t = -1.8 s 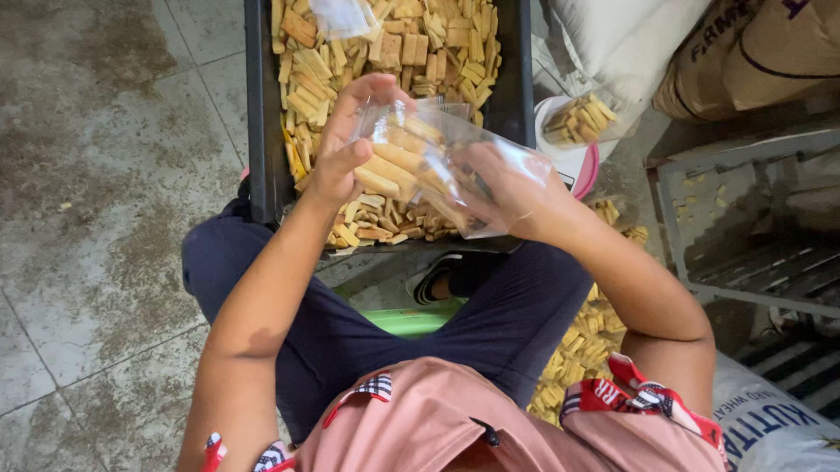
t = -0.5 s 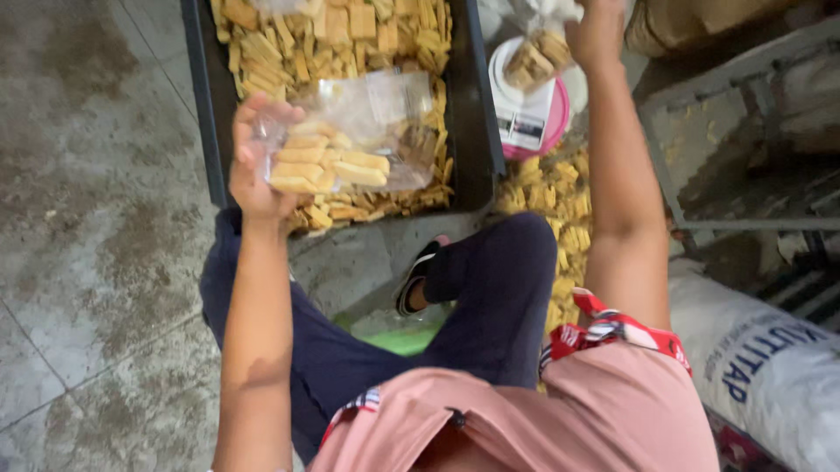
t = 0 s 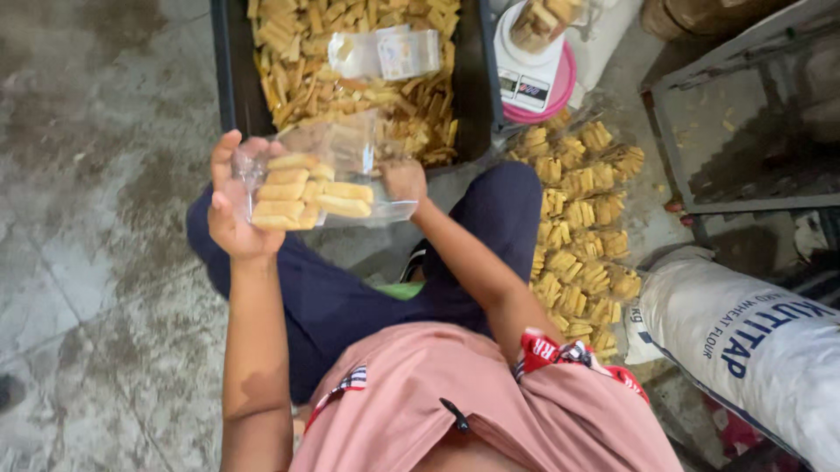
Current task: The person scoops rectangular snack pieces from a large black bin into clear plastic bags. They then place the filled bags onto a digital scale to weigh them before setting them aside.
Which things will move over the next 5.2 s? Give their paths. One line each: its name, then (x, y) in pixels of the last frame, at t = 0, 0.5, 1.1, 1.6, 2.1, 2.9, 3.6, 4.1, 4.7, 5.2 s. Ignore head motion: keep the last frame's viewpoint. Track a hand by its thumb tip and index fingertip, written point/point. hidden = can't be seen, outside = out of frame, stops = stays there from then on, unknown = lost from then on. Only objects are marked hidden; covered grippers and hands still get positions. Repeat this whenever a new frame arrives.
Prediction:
clear plastic bag of snack pieces: (322, 181) (321, 207) (372, 177) (372, 193) (403, 192) (377, 178) (350, 181) (370, 253) (364, 238) (401, 248)
filled clear bag of snack pieces: (543, 21) (543, 21) (543, 21) (543, 21) (543, 21) (543, 21) (543, 21) (543, 21) (698, 239) (553, 402)
large black bin of snack pieces: (357, 76) (349, 85) (350, 77) (344, 76) (331, 79) stops
rectangular snack piece: (344, 207) (342, 227) (389, 205) (393, 217) (417, 211) (507, 150) hidden hidden hidden hidden
left hand: (215, 200)/(234, 137) (227, 224)/(240, 168) (279, 167)/(305, 110) (275, 189)/(301, 121) (334, 189)/(349, 121) (307, 165)/(322, 114) (257, 173)/(285, 110) (291, 236)/(324, 189) (274, 226)/(310, 171) (332, 233)/(372, 178)
right hand: (383, 170)/(383, 164) (380, 187)/(377, 181) (392, 224)/(386, 215) (390, 213)/(389, 203) (431, 210)/(429, 188) (513, 166)/(523, 148) (630, 27)/(639, 14) (619, 25)/(666, 7) (688, 243)/(694, 254) (547, 379)/(561, 389)

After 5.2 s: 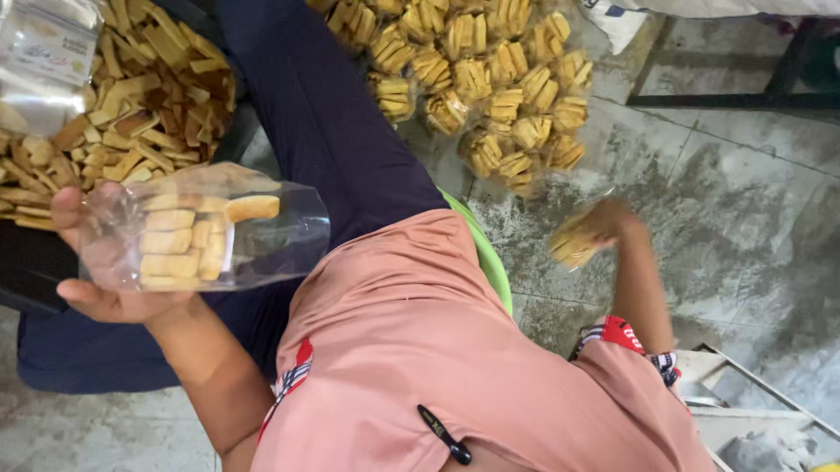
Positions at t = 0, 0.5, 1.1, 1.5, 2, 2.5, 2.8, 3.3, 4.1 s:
clear plastic bag of snack pieces: (203, 236) (198, 224) (109, 199) outside outside outside outside outside outside
filled clear bag of snack pieces: (577, 240) (471, 165) hidden hidden hidden hidden hidden hidden hidden
left hand: (71, 288)/(76, 202) (53, 284)/(67, 205) outside outside outside outside outside outside outside
right hand: (571, 218)/(593, 217) (469, 192)/(477, 196) (471, 213)/(478, 192) (328, 139)/(322, 127) (168, 177)/(140, 170) (92, 116)/(85, 98) (110, 94)/(103, 81) (184, 141)/(193, 140) (38, 33)/outside

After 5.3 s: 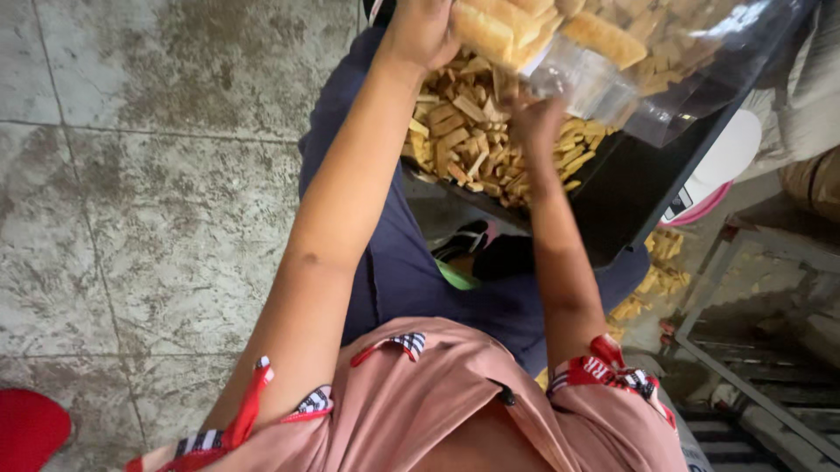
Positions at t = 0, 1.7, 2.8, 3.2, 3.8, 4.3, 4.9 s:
clear plastic bag of snack pieces: (584, 46) (588, 112) (616, 180) (618, 169) (618, 153) (628, 174) (622, 169)
small bunch of snack pieces: hidden (507, 188) (578, 206) (640, 222) (632, 177) (638, 185) (646, 195)
left hand: outside (487, 34)/(504, 45) (559, 145)/(614, 72) (556, 120)/(599, 56) (548, 108)/(585, 44) (550, 144)/(619, 66) (547, 132)/(603, 49)
right hand: (507, 96)/(537, 79) (508, 179)/(500, 184) (617, 181)/(629, 152) (598, 233)/(620, 164) (633, 203)/(671, 182) (582, 213)/(582, 176) (643, 214)/(674, 183)

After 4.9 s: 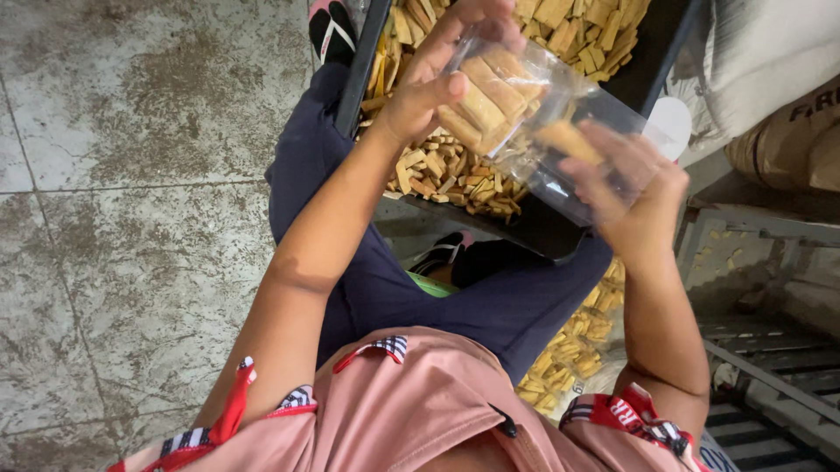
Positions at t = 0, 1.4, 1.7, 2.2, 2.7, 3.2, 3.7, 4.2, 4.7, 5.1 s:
clear plastic bag of snack pieces: (541, 118) (533, 96) (513, 64) (514, 62) (512, 60) (510, 67) (530, 96) (531, 116) stops
small bunch of snack pieces: hidden hidden hidden hidden hidden (426, 118) (572, 153) (562, 141) (523, 98) (526, 100)
left hand: (467, 91)/(504, 17) (452, 62)/(476, 8) (407, 19)/outside (428, 18)/(433, 7) (427, 11)/outside (423, 18)/(447, 2) (446, 52)/(473, 0) (460, 60)/(495, 6) (465, 90)/(505, 28) (465, 81)/(503, 31)
right hand: (567, 157)/(589, 126) (625, 109)/(623, 82) (427, 155)/(414, 139) (394, 127)/(389, 108) (409, 123)/(406, 109) (436, 106)/(428, 105) (580, 155)/(578, 137) (579, 161)/(584, 137) (532, 133)/(536, 108) (532, 137)/(541, 103)

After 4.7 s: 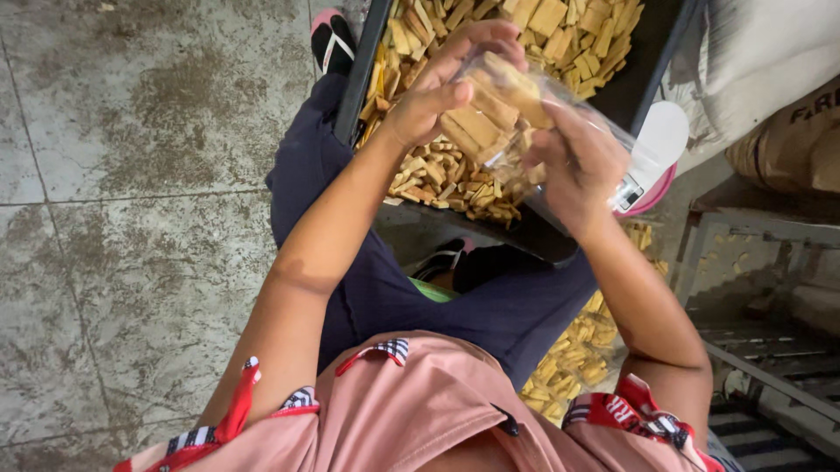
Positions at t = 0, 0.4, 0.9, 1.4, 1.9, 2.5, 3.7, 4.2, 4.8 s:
clear plastic bag of snack pieces: (532, 125) (532, 124) (532, 129) (535, 133) (500, 85) (530, 89) (519, 91) (520, 84) (512, 125)
rectangular snack piece: hidden hidden hidden hidden hidden hidden hidden (434, 162) (499, 145)
left hand: (471, 99)/(509, 42) (471, 91)/(507, 44) (478, 89)/(511, 39) (480, 101)/(519, 56) (419, 49)/(441, 37) (443, 46)/(464, 32) (416, 46)/(440, 39) (423, 36)/(439, 27) (472, 69)/(504, 52)
right hand: (537, 141)/(540, 116) (536, 145)/(545, 112) (545, 140)/(550, 104) (525, 148)/(514, 122) (590, 110)/(596, 77) (627, 167)/(653, 147) (607, 118)/(587, 123) (445, 166)/(447, 157) (533, 173)/(532, 148)

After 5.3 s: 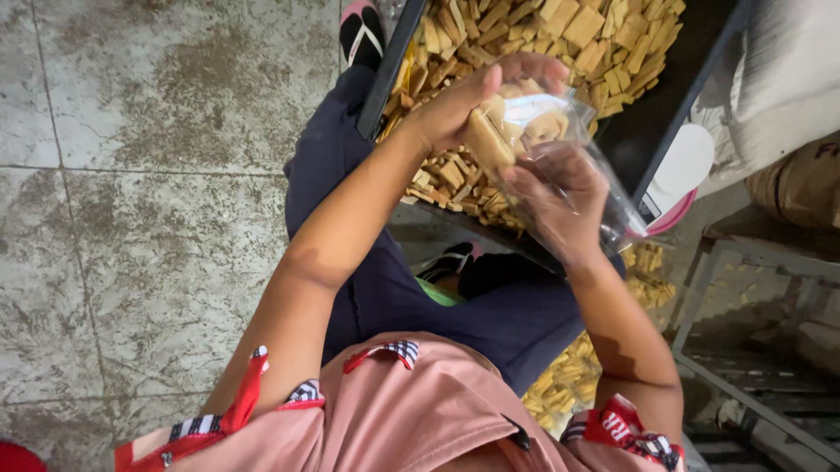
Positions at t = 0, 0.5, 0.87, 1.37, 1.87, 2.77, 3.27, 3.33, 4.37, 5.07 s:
clear plastic bag of snack pieces: (549, 157) (540, 78) (550, 78) (552, 104) (544, 154) (521, 44) (535, 35) (536, 34) (528, 48) (538, 115)
rectangular snack piece: hidden hidden hidden (664, 194) (515, 144) hidden hidden hidden hidden hidden
left hand: (494, 80)/(557, 74) (446, 24)/(469, 21) (434, 10)/(461, 9) (468, 31)/(516, 4) (497, 112)/(549, 69) outside outside outside outside (484, 84)/(521, 34)
right hand: (515, 177)/(529, 165) (648, 132)/(636, 137) (416, 149)/(415, 128) (684, 215)/(689, 199) (548, 169)/(537, 142) (463, 118)/(445, 104) (394, 128)/(386, 111) (394, 126)/(387, 110) (472, 98)/(483, 69) (603, 169)/(616, 135)

